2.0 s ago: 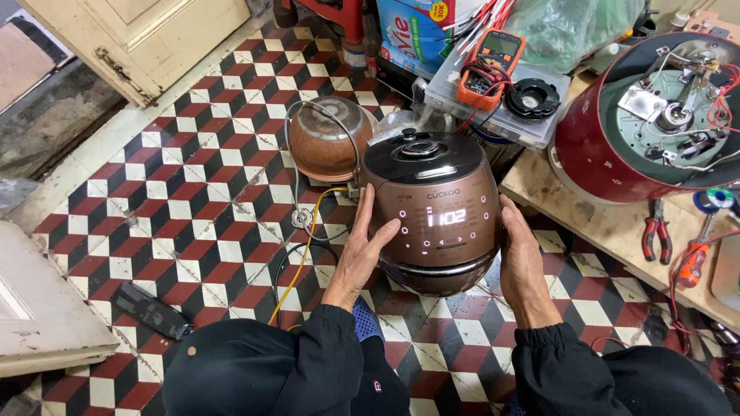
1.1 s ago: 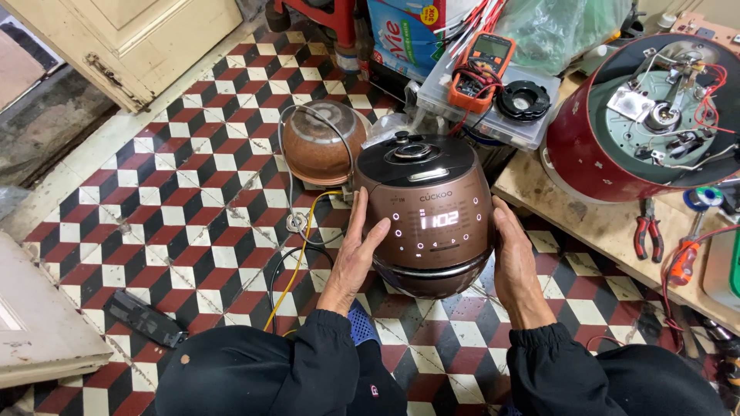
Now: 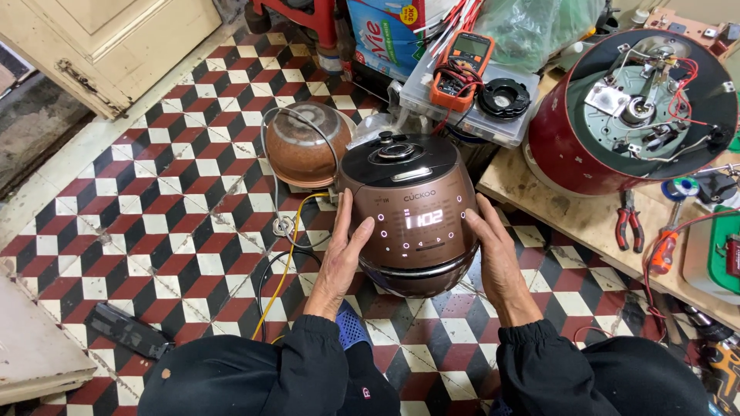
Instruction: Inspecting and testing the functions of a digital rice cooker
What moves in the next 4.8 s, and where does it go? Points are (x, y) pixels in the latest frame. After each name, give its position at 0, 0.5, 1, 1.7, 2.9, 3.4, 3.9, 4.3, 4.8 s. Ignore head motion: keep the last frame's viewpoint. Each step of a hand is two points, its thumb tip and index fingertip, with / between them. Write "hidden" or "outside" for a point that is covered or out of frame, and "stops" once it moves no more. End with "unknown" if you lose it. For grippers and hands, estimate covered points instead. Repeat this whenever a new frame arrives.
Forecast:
left hand: (373, 219)/(348, 188) (372, 218)/(348, 188) (373, 219)/(349, 188) (369, 217)/(348, 188) (400, 267)/(354, 206) (404, 255)/(352, 206) (399, 243)/(350, 205) (378, 237)/(352, 206) (378, 235)/(352, 205)
right hand: (465, 213)/(480, 193) (470, 208)/(478, 192) (459, 197)/(476, 191) (448, 238)/(477, 208) (477, 228)/(476, 204) (477, 229)/(478, 205) (477, 226)/(477, 204) (436, 244)/(475, 211) (430, 242)/(475, 210)

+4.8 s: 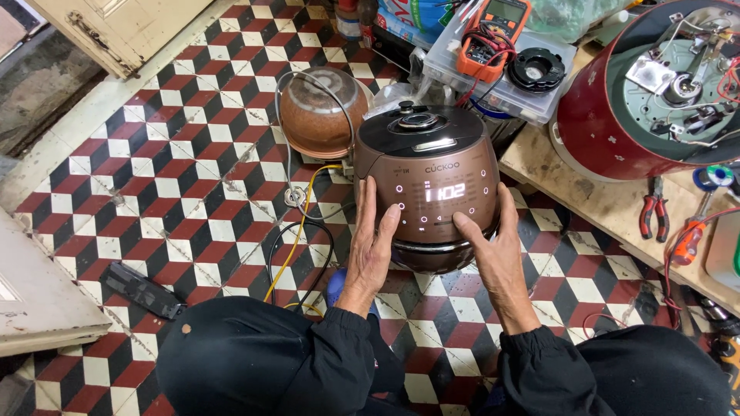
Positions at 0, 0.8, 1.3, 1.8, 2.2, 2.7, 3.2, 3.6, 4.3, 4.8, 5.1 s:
right hand: (452, 217)/(499, 186) (506, 207)/(501, 181) stops

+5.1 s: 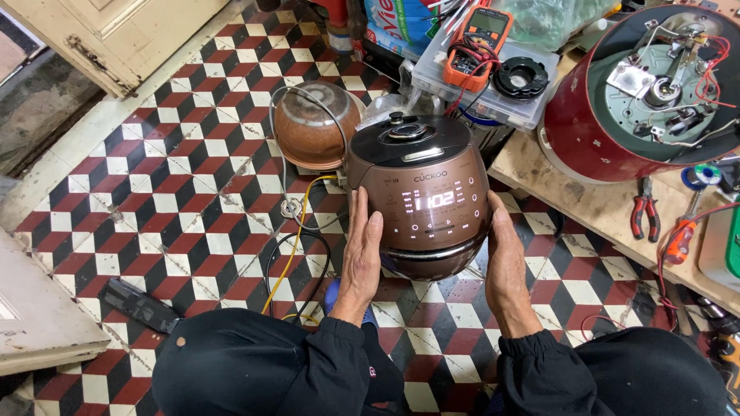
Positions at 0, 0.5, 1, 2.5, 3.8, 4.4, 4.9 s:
right hand: (497, 213)/(490, 188) (489, 215)/(492, 191) (448, 222)/(490, 194) (443, 225)/(488, 196) (455, 216)/(488, 194) (443, 226)/(488, 197) (460, 214)/(488, 193)

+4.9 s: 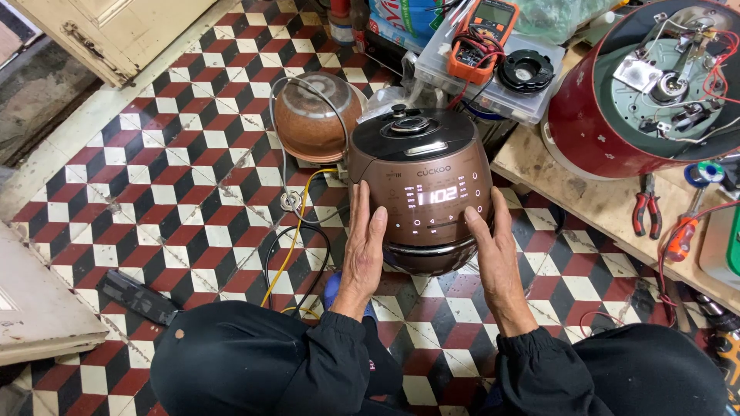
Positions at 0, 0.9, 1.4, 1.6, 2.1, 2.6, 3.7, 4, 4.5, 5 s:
left hand: (382, 211)/(364, 180) (396, 214)/(362, 181) (437, 222)/(366, 179) (434, 223)/(366, 180) (420, 217)/(367, 182) (432, 223)/(368, 180) (401, 213)/(370, 181) stops
right hand: (464, 210)/(491, 189) (486, 209)/(494, 186) (490, 208)/(493, 187) (490, 209)/(493, 187) (493, 208)/(492, 187) (495, 208)/(492, 186) (493, 210)/(492, 187) (489, 212)/(493, 188) stops

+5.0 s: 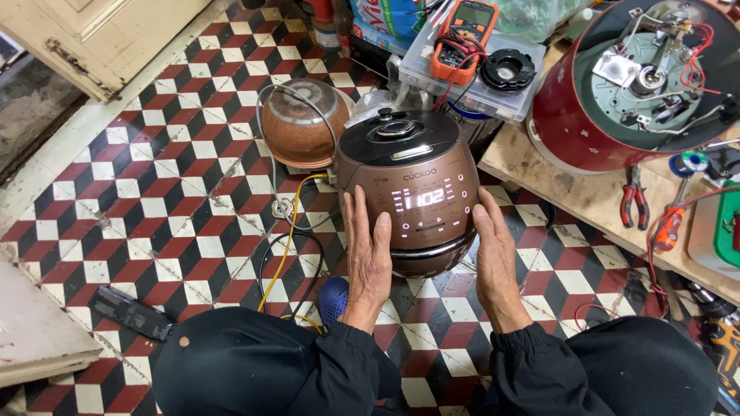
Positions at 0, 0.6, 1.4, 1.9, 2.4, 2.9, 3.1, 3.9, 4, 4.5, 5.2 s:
right hand: (474, 208)/(479, 186) (479, 202)/(483, 183) (479, 213)/(483, 183) (470, 210)/(483, 185) (482, 206)/(484, 184) (481, 208)/(485, 185) (479, 199)/(482, 179) (463, 194)/(483, 177) (464, 195)/(481, 178) (482, 189)/(480, 174) (487, 193)/(480, 175)

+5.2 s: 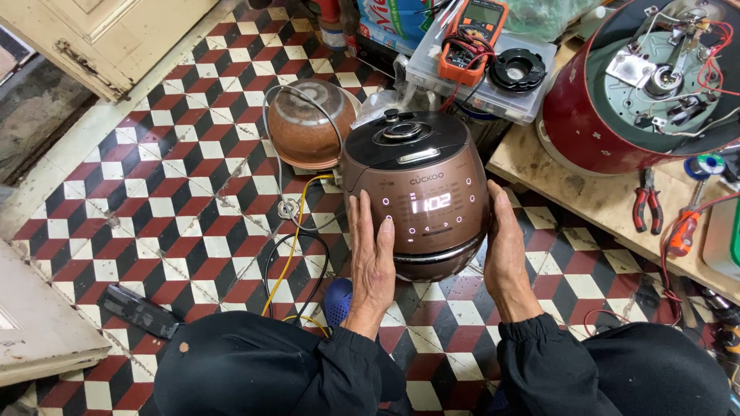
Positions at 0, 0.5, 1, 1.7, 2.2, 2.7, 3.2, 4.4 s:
right hand: (496, 195)/(488, 177) (497, 195)/(488, 177) (497, 194)/(488, 176) (493, 196)/(489, 178) (468, 214)/(487, 190) (455, 222)/(487, 192) (464, 218)/(487, 192) (443, 222)/(488, 193)

